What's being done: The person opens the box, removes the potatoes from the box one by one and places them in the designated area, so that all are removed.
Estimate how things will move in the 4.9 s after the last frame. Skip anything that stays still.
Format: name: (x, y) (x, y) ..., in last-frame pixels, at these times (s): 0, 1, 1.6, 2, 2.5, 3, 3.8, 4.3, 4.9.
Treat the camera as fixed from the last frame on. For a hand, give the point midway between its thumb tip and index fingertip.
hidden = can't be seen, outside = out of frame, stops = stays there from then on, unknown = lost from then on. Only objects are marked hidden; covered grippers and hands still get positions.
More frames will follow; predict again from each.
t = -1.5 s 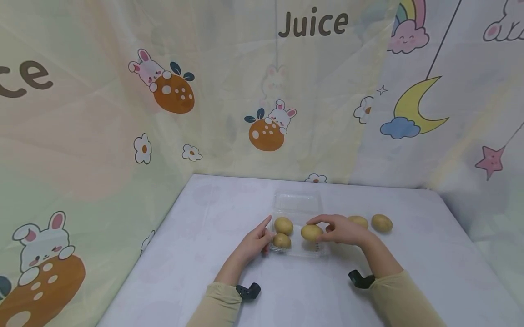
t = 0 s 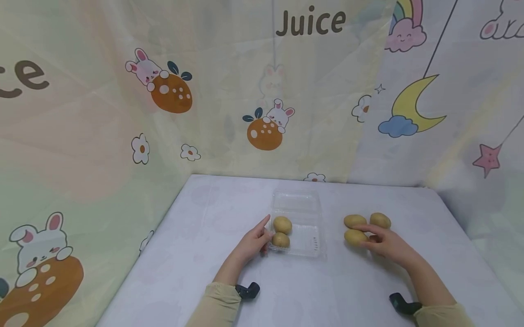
right hand: (360, 238) (364, 236) (365, 235) (365, 236) (362, 229) (335, 221) (297, 222) (287, 223) (285, 228)

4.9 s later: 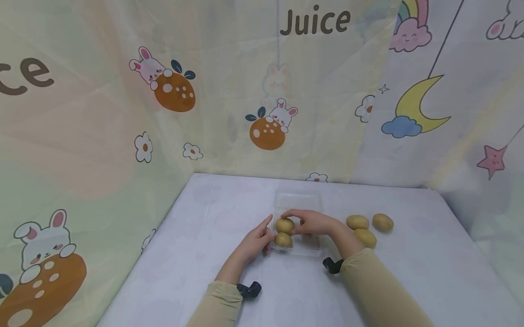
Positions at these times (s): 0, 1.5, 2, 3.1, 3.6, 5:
yellow potato: (285, 225) (291, 228) (291, 226) (308, 218) (344, 223) (391, 243)
right hand: (288, 227) (289, 230) (290, 228) (307, 220) (343, 225) (392, 242)

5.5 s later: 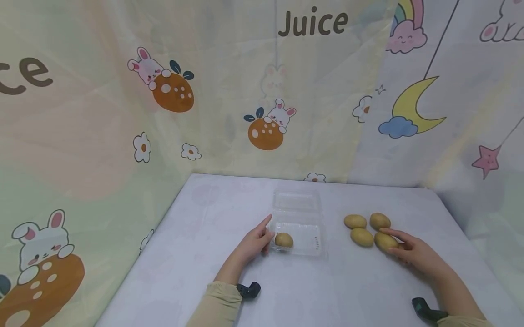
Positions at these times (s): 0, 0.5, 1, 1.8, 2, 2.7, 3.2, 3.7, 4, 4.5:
right hand: (387, 241) (387, 241) (388, 237) (339, 226) (328, 223) (299, 224) (290, 227) (283, 234) (283, 240) (284, 241)

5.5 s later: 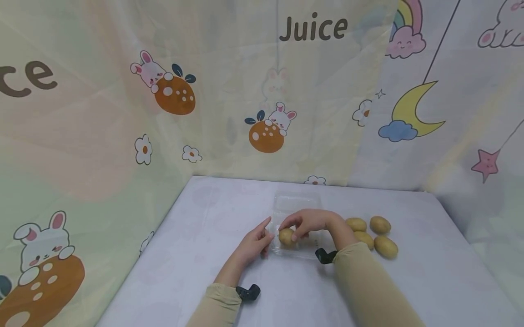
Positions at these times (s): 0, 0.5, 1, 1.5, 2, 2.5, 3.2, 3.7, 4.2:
brownish yellow potato: (287, 236) (299, 232) (316, 225) (340, 217) (366, 221) (393, 230) (403, 239) (400, 239) (398, 238)
right hand: (287, 237) (300, 233) (317, 226) (340, 217) (366, 218) (393, 226) (405, 234) (402, 236) (400, 235)

